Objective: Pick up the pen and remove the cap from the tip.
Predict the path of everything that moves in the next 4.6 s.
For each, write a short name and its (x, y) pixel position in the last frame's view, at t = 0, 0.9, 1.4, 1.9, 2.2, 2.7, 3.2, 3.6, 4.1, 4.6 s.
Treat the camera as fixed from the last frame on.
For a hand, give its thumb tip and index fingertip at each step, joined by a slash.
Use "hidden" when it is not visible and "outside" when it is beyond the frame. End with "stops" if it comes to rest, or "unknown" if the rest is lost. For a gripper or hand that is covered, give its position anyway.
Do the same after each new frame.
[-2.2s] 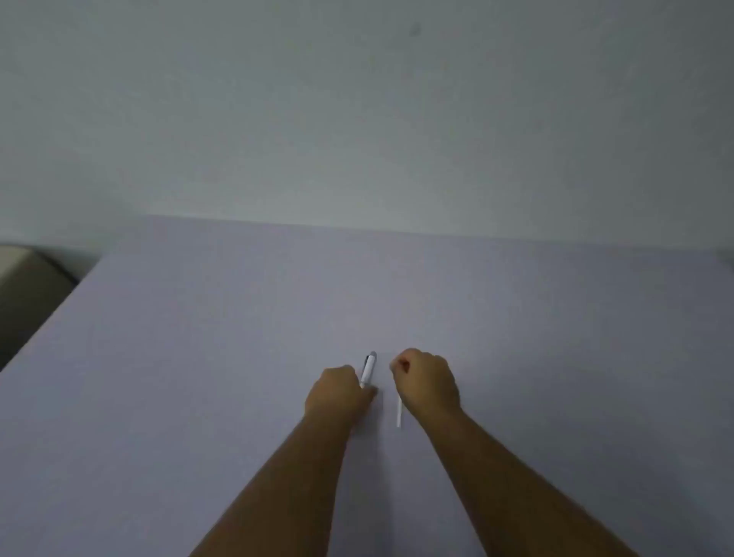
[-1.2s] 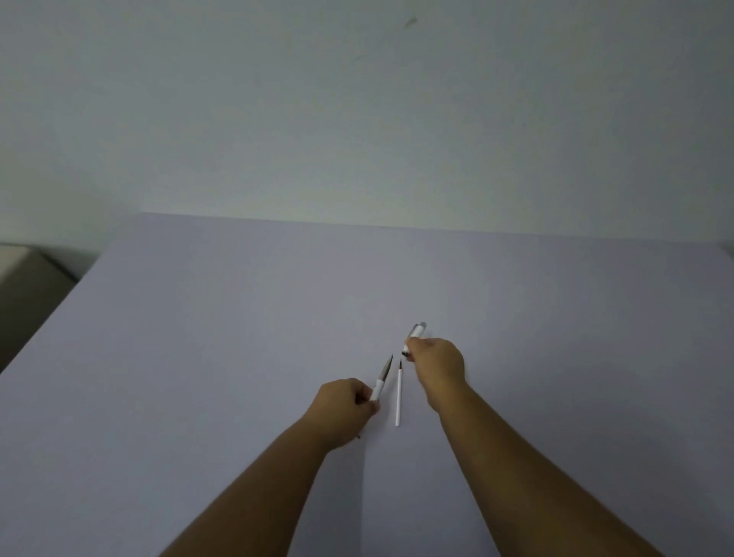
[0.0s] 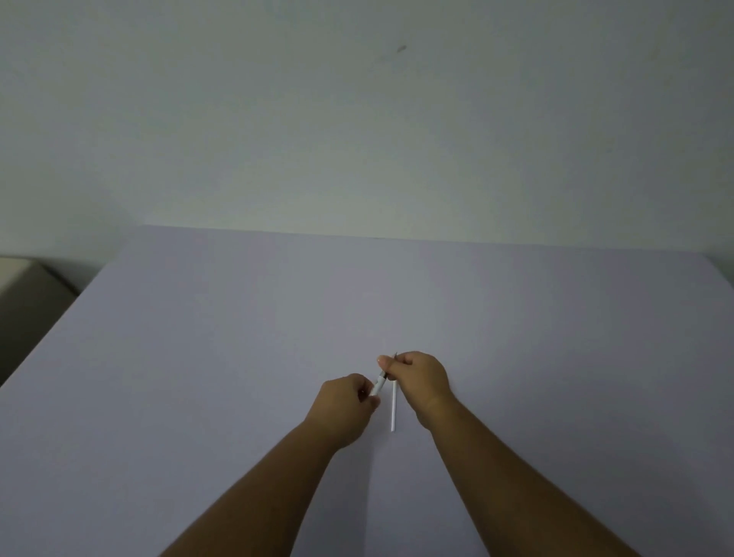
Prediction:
white pen barrel: (374, 393) (366, 386) (365, 385) (362, 383) (363, 383) (364, 381) (363, 379) (364, 381) (362, 382) (365, 395)
silver pen tip section: (387, 370) (388, 354) (387, 356) (382, 354) (383, 356) (381, 358) (379, 357) (381, 359) (386, 346) (404, 330)
left hand: (374, 390)/(373, 395) (365, 380)/(376, 386) (364, 379)/(374, 386) (360, 377)/(369, 382) (360, 380)/(368, 385) (360, 380)/(369, 386) (358, 379)/(368, 384) (361, 379)/(369, 386) (359, 381)/(370, 382) (362, 396)/(380, 377)
right hand: (380, 353)/(381, 373) (379, 353)/(376, 358) (371, 352)/(377, 361) (372, 350)/(372, 352) (377, 348)/(374, 350) (377, 348)/(378, 350) (375, 342)/(377, 349) (378, 349)/(376, 351) (387, 348)/(377, 338) (402, 327)/(404, 314)

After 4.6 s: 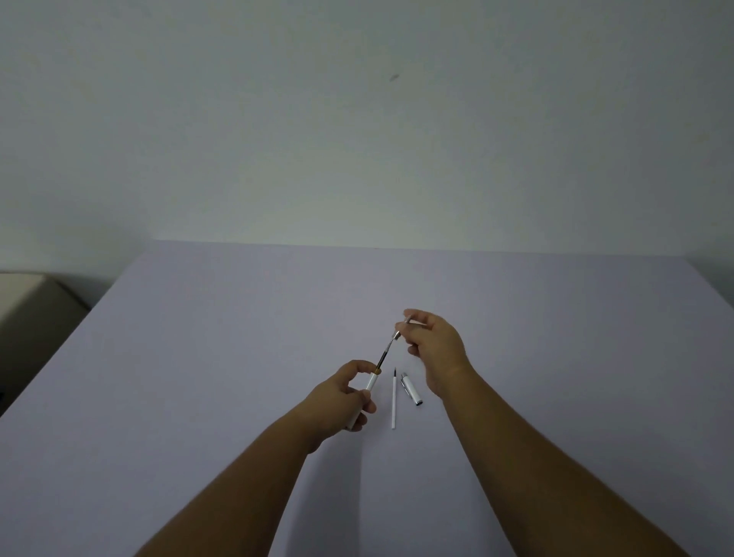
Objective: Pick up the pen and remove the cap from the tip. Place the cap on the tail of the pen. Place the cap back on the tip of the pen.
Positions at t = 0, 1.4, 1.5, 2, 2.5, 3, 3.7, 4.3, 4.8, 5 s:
white pen barrel: (366, 390) (381, 398) (379, 398) (378, 399) (369, 395) (353, 401) (358, 400) (366, 394) stops
silver pen tip section: (401, 330) (432, 402) (432, 402) (432, 402) (432, 402) (432, 402) hidden hidden hidden (425, 385)
white pen refill: (393, 399) (393, 399) (393, 399) (393, 399) (393, 399) (383, 388) (383, 363) (375, 377) stops
clear refill with dark ink: (382, 359) (421, 350) (438, 368) (443, 408) (443, 406) (442, 404) hidden hidden hidden hidden
left hand: (363, 391)/(380, 373) (376, 400)/(391, 384) (375, 401)/(386, 386) (376, 404)/(384, 400) (370, 402)/(374, 397) (355, 406)/(353, 405) (360, 404)/(359, 403) (369, 395)/(370, 391) (368, 403)/(376, 383) (368, 406)/(377, 385)
right hand: (399, 327)/(401, 315) (425, 342)/(422, 346) (438, 351)/(435, 362) (443, 391)/(441, 397) (426, 378)/(423, 388) (387, 394)/(390, 396) (386, 365)/(382, 369) (377, 359)/(380, 372) (431, 394)/(435, 395) (429, 384)/(434, 390)

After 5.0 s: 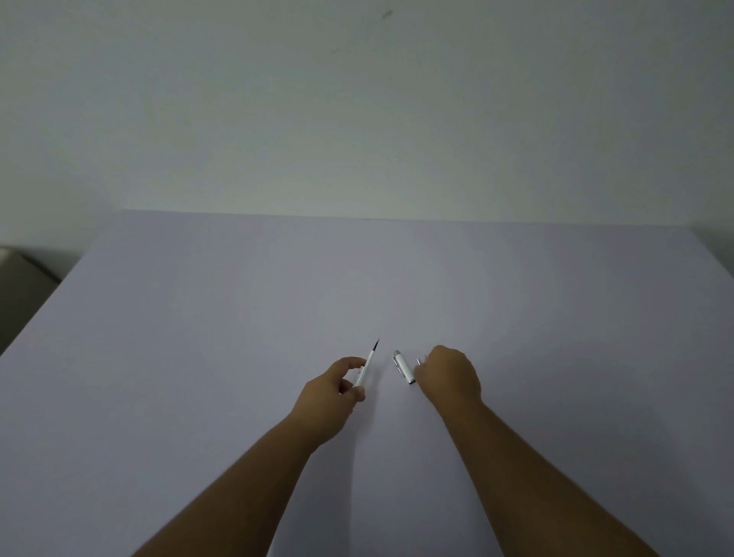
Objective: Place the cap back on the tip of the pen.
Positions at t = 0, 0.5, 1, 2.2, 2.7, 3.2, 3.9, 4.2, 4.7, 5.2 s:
silver pen tip section: (419, 364) (391, 330) (386, 336) (374, 350) (371, 346) (376, 348) stops
left hand: (359, 387)/(368, 365) (362, 383)/(370, 362) (359, 385)/(368, 363) (363, 378)/(366, 375) (361, 378)/(362, 374) (367, 377)/(366, 375) (365, 380)/(362, 376) (367, 378)/(364, 373) stops
right hand: (423, 363)/(428, 368) (394, 317)/(394, 321) (389, 323)/(389, 326) (363, 338)/(378, 352) (365, 335)/(364, 343) (358, 333)/(372, 351) (361, 339)/(365, 353) (364, 341)/(366, 350) (360, 338)/(375, 355) (369, 340)/(371, 349)

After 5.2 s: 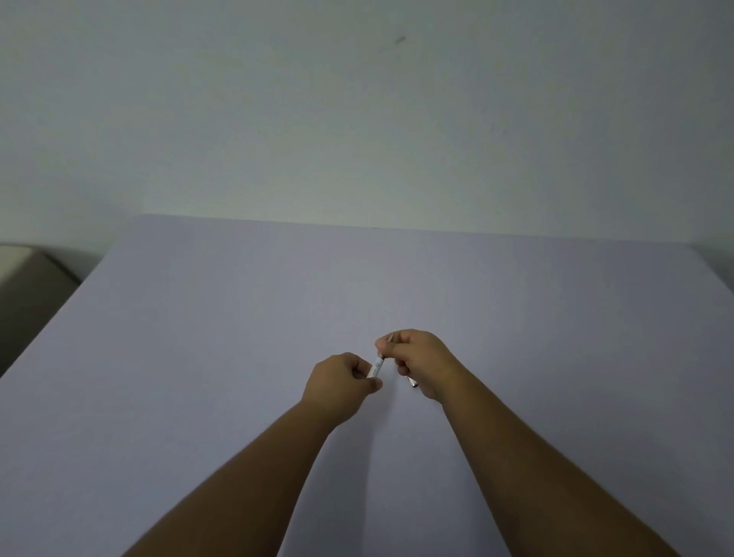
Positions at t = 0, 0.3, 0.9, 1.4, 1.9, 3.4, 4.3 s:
white pen barrel: (374, 372) (375, 375) (364, 384) (364, 384) (366, 389) (366, 394) (365, 398)
white pen cap with clip: (412, 380) (412, 380) (403, 362) (391, 316) (389, 326) (366, 364) (364, 365)
clear refill with dark ink: hidden hidden hidden hidden hidden (410, 389) (395, 392)
left hand: (378, 377)/(371, 374) (380, 381)/(373, 380) (374, 389)/(361, 386) (374, 389)/(362, 387) (378, 394)/(366, 391) (376, 399)/(362, 394) (378, 396)/(360, 399)
right hand: (376, 342)/(378, 351) (375, 347)/(380, 355) (409, 357)/(414, 365) (386, 312)/(386, 319) (384, 321)/(385, 327) (417, 390)/(416, 394) (393, 385)/(399, 393)

